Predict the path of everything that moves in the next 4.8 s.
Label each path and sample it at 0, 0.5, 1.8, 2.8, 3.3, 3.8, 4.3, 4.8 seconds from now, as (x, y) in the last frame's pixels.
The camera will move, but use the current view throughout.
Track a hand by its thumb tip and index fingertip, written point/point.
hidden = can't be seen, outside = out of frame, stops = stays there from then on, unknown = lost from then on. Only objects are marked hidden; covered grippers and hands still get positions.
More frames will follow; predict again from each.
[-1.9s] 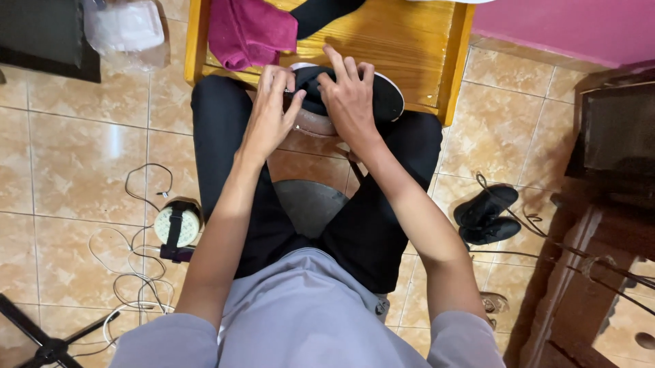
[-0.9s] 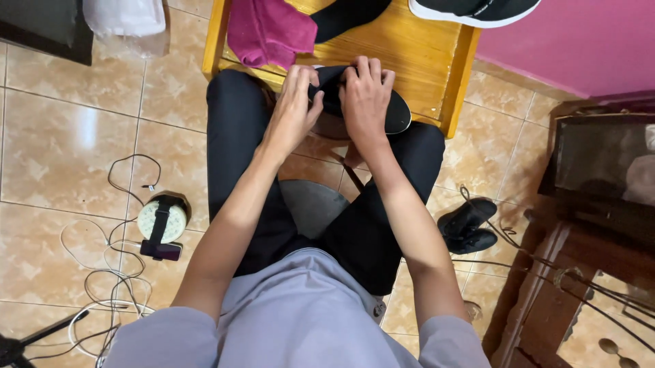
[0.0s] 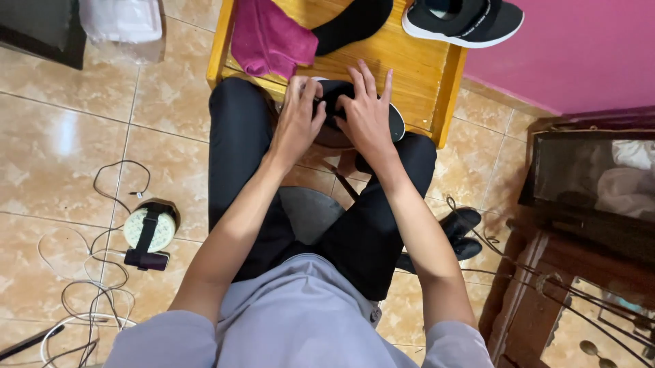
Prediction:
black sneaker with white sole: (353, 112) (354, 110) (366, 107) (364, 108) (369, 103) (394, 107) (365, 100) (338, 99)
left hand: (319, 101)/(320, 94) (320, 93)/(313, 90) (338, 133)/(352, 124) (350, 121)/(346, 119) (352, 116)/(354, 111) (377, 123)/(389, 110) (345, 106)/(346, 95) (327, 92)/(328, 79)
right hand: (340, 118)/(344, 109) (332, 105)/(333, 111) (360, 119)/(368, 113) (405, 109)/(399, 105) (408, 104)/(403, 99) (405, 101)/(381, 90) (382, 95)/(361, 92) (356, 104)/(359, 83)

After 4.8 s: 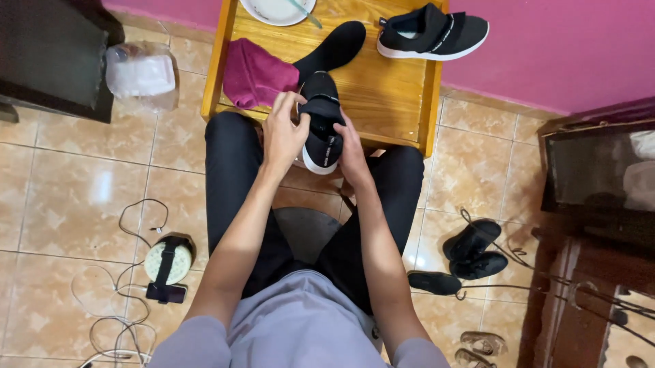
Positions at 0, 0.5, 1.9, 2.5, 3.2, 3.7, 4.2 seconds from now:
black sneaker with white sole: (320, 121) (325, 115) (319, 113) (306, 94) (359, 82) (355, 85) (375, 53)
black sneaker with white sole: (432, 35) (432, 35) (432, 35) (432, 35) (432, 35) (434, 35) (348, 53)
black insole with blue underside: (332, 52) (332, 52) (332, 52) (368, 44) (423, 108) (336, 156) (359, 124)
left hand: (306, 115)/(305, 103) (316, 134)/(306, 101) (311, 136)/(300, 91) (288, 115)/(286, 81) (349, 76)/(340, 53) (406, 44)/(411, 34) (314, 90)/(321, 75)
right hand: (340, 124)/(342, 104) (323, 139)/(349, 105) (350, 88)/(351, 71) (373, 46)/(394, 46) (439, 106)/(443, 102) (343, 130)/(347, 104) (365, 102)/(374, 81)

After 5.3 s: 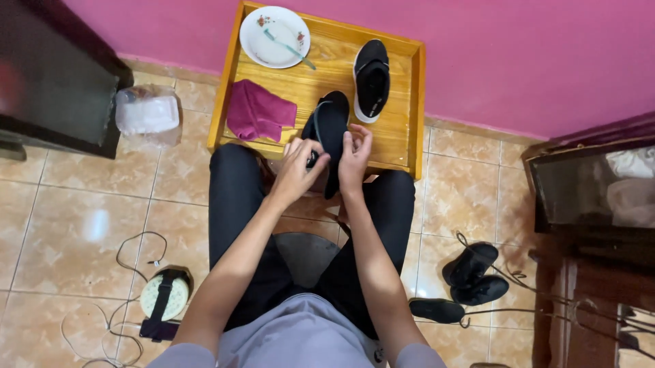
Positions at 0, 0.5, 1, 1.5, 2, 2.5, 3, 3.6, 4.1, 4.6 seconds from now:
black insole with blue underside: (332, 143) (319, 140) (317, 146) (305, 150) (321, 180) (329, 162) (323, 155) stops
left hand: (330, 158)/(322, 154) (318, 141)/(316, 140) (309, 136)/(300, 115) (298, 127)/(299, 118) (300, 136)/(305, 130) (306, 142)/(305, 130) (304, 136)/(304, 128) (308, 138)/(311, 128) (311, 137)/(303, 137) (311, 138)/(308, 135)
right hand: (351, 131)/(356, 124) (326, 143)/(337, 121) (318, 152)/(322, 129) (302, 166)/(317, 140) (314, 171)/(312, 157) (318, 149)/(319, 145) (314, 142)/(319, 138) (313, 134)/(312, 135) (319, 130)/(320, 133) (317, 127)/(322, 137)

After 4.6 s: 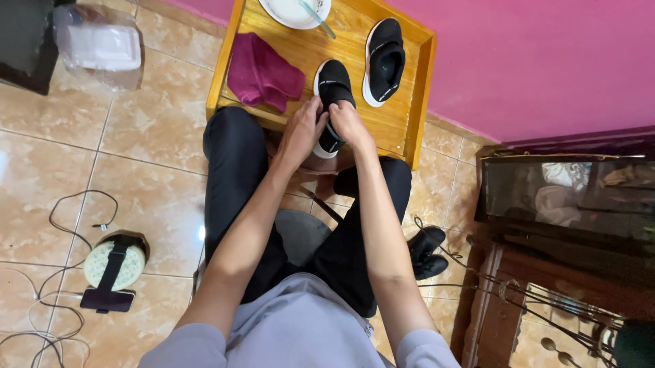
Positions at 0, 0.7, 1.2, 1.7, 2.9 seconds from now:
black insole with blue underside: (333, 133) (338, 121) (346, 126) (360, 124) (354, 125)
left hand: (327, 115)/(323, 111) (323, 118)/(334, 108) (327, 127)/(334, 123) (352, 120)/(351, 113) (341, 128)/(349, 117)
right hand: (332, 104)/(330, 113) (360, 135)/(348, 124) (355, 135)/(355, 129) (361, 135)/(373, 133) (358, 135)/(361, 133)

